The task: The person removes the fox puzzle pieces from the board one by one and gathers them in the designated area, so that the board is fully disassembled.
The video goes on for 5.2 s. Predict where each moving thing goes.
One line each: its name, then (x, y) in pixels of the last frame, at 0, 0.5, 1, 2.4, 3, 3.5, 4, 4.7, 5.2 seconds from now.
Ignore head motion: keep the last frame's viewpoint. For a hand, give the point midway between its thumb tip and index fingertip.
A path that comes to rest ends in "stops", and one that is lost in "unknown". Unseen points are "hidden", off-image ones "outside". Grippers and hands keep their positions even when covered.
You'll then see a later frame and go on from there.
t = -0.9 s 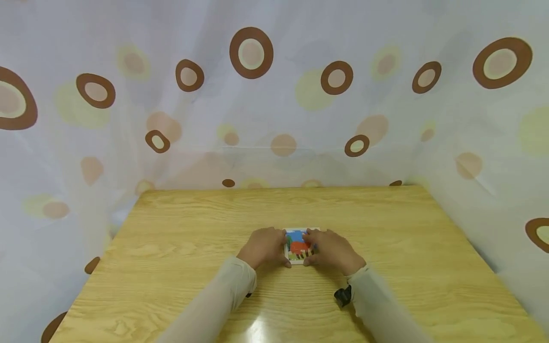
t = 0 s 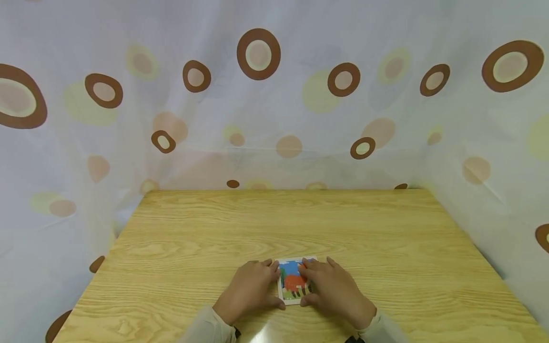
sky and treetop corner puzzle piece: (286, 270) (283, 279) (281, 278) (282, 278) (281, 277) (282, 277) (282, 276) (300, 258) (324, 246)
left hand: (289, 284) (287, 297) (294, 313) stops
right hand: (305, 281) (303, 291) (301, 295) (290, 274) (292, 273) (291, 272) (290, 272) (303, 254) (328, 241)

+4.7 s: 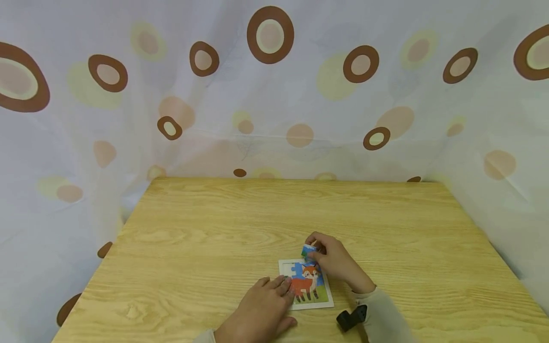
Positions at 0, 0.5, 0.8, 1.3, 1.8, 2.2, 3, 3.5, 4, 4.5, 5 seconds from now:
sky and treetop corner puzzle piece: (309, 252) (333, 240) (334, 244) stops
right hand: (312, 247) (337, 235) (339, 237) (340, 239) (340, 240) (337, 236) (307, 258) (306, 261) stops

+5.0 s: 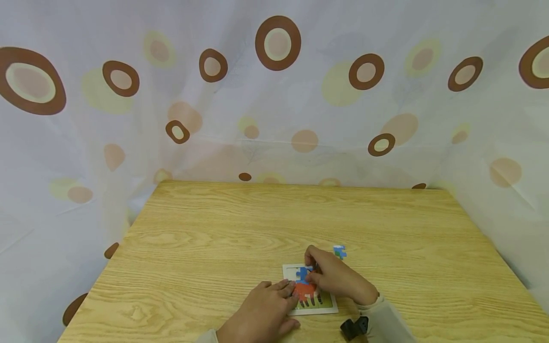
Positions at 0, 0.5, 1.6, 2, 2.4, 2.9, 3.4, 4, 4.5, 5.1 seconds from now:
sky and fox ear puzzle piece: (305, 273) (311, 268) (354, 247) stops
left hand: (306, 307) (305, 308) (306, 307) (305, 307) (306, 307) (305, 309) (304, 302) (313, 288) (304, 289) (297, 287)
right hand: (311, 268) (317, 263) (362, 243) (361, 245) (360, 245) (359, 242) (340, 241) (319, 266) (317, 268) (317, 270)

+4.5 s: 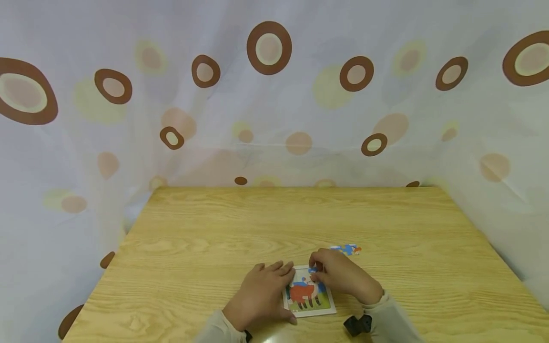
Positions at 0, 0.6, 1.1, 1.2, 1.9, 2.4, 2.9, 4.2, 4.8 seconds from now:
fox head corner puzzle piece: (313, 272) (310, 273) (310, 274) (311, 274) (314, 270) (346, 250) (371, 244) stops
right hand: (314, 269) (314, 271) (315, 268) (315, 268) (315, 265) (344, 246) (370, 240) (371, 240) (354, 232)

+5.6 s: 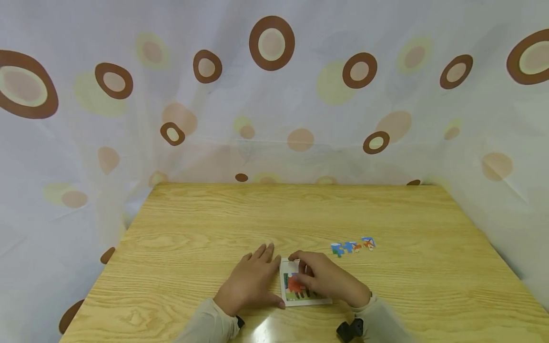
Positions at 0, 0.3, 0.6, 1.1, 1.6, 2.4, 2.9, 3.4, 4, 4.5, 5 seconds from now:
tree and fox rump puzzle piece: (290, 280) (290, 279) (290, 278) (292, 278) (296, 277) (340, 252) (345, 261) stops
right hand: (297, 263) (295, 270) (296, 272) (297, 271) (303, 271) (344, 248) (350, 255) (346, 257) (336, 252) (316, 254) (308, 266)

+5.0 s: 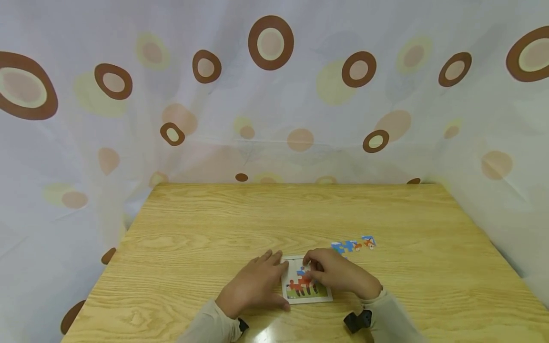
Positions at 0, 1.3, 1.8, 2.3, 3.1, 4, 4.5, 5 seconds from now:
fox body center puzzle piece: (304, 276) (305, 276) (305, 276) (325, 264) (360, 257) (360, 258) (360, 260) hidden
left hand: (296, 281) (301, 304) (301, 300) (303, 303) (303, 304) (302, 302) (302, 301) (299, 295)
right hand: (309, 265) (312, 266) (310, 266) (330, 256) (362, 248) (363, 252) (362, 252) (328, 249)

